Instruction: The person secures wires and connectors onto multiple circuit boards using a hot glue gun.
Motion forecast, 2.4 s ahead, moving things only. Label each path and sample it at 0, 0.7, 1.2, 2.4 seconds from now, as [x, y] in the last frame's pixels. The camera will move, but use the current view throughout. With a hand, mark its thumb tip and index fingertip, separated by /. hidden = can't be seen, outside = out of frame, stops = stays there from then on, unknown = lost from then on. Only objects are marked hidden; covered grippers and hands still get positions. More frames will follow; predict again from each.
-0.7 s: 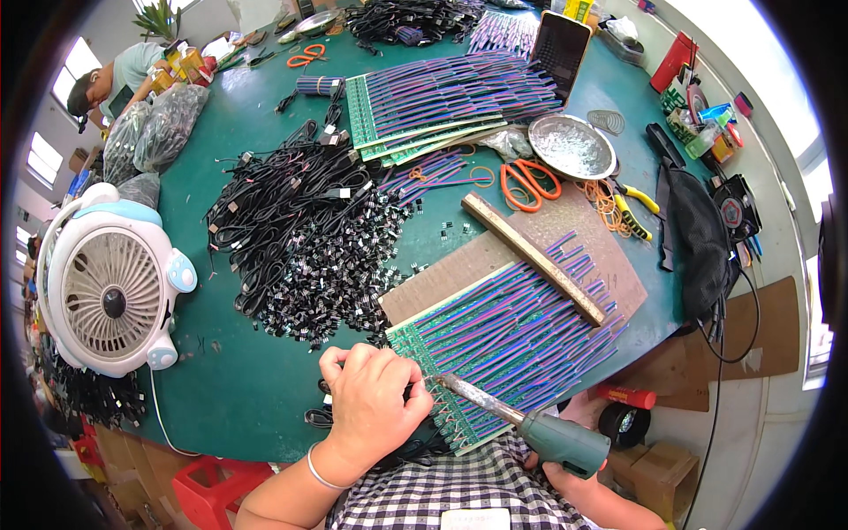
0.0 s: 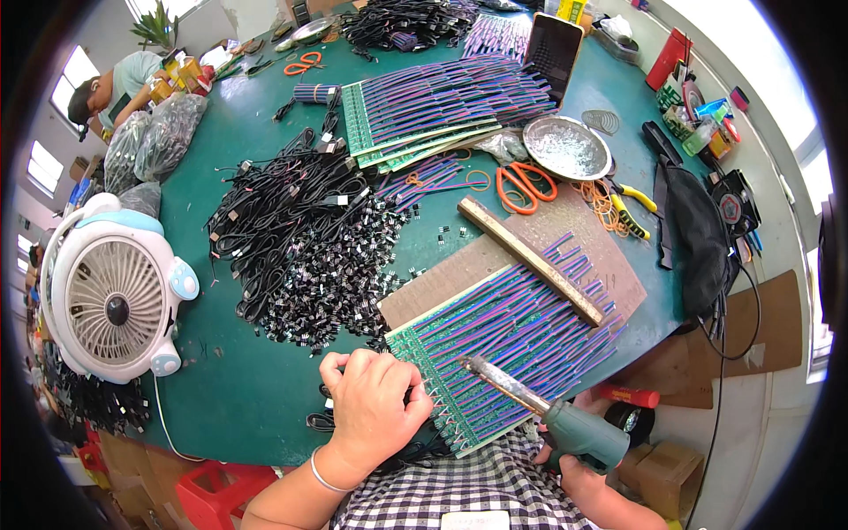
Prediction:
green soldering gun with metal barrel: [567, 425] [568, 430] [547, 436] [546, 435]
right hand: [560, 455]/[563, 416] [548, 466]/[565, 412] [533, 465]/[537, 431] [527, 468]/[530, 440]

